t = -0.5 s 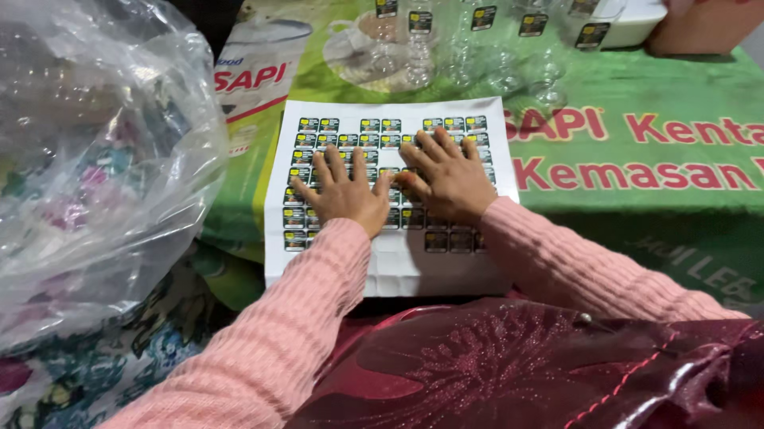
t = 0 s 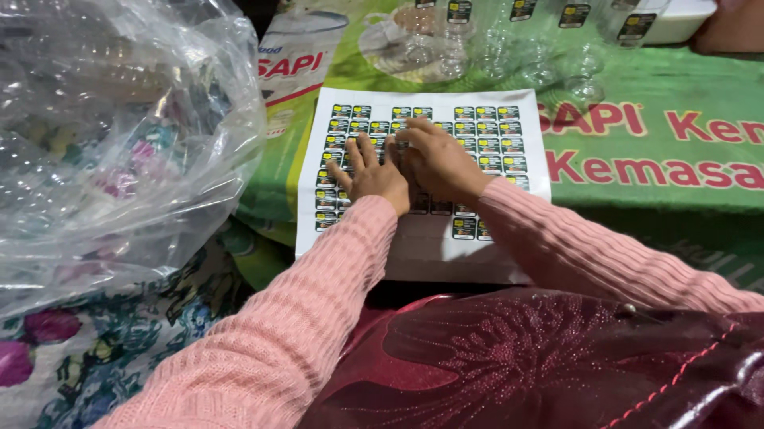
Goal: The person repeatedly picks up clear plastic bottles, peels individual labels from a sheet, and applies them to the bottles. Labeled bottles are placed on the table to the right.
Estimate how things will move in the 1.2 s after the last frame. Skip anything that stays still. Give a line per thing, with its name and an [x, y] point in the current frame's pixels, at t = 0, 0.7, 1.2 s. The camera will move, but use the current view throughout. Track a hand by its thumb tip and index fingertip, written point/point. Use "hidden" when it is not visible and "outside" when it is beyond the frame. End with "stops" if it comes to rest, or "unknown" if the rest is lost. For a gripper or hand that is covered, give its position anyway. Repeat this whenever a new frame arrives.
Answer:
small black and yellow label: [423, 112] [423, 112] [440, 118]
left hand: [396, 178]/[386, 138] [356, 128]/[347, 125] [445, 132]/[433, 117]
right hand: [407, 153]/[399, 134] [371, 156]/[357, 133] [450, 120]/[439, 102]

